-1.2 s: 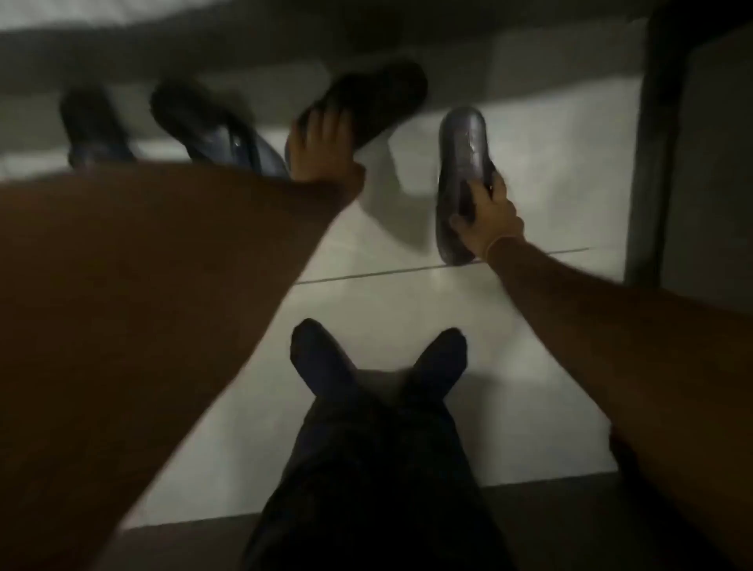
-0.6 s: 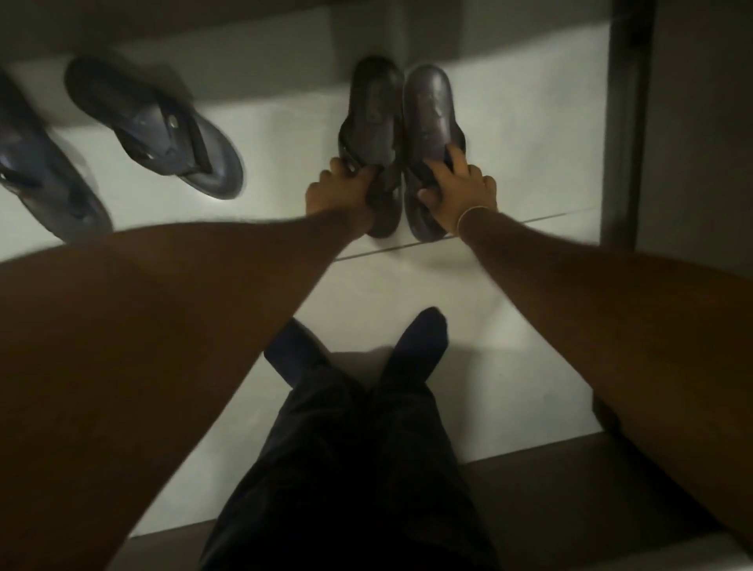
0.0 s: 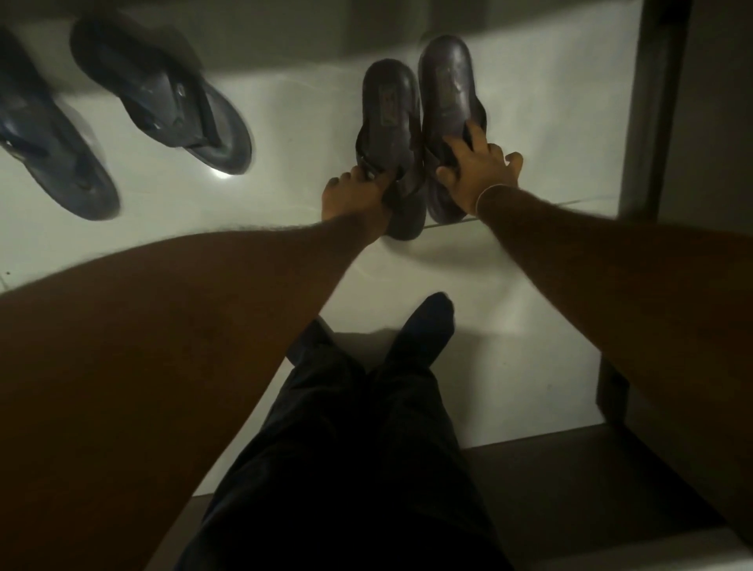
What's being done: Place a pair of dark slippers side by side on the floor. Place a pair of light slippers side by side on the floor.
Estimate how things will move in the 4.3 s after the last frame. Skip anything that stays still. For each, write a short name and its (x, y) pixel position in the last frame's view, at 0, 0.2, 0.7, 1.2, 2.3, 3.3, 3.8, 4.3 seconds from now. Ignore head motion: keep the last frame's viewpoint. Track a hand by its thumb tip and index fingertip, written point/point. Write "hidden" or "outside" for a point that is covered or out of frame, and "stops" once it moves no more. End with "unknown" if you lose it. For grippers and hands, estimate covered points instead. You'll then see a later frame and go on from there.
gray-blue flip-flop: (42, 135) (42, 135) (42, 135) (42, 135) outside outside stops
gray-blue flip-flop: (162, 97) (162, 97) (162, 97) (162, 97) (154, 106) (91, 199) stops
left hand: (386, 202)/(389, 164) (387, 197)/(388, 153) (383, 188)/(384, 143) (325, 190)/(321, 134) (91, 207)/(57, 147) (59, 277)/(55, 219) (56, 280)/(44, 225) (54, 285)/(51, 239)
right hand: (440, 170)/(448, 140) (440, 173)/(449, 145) (442, 171)/(450, 140) (437, 168)/(445, 131) (195, 167)/(168, 120) (83, 229)/(91, 209) (81, 226)/(88, 207) (88, 227)/(90, 204)

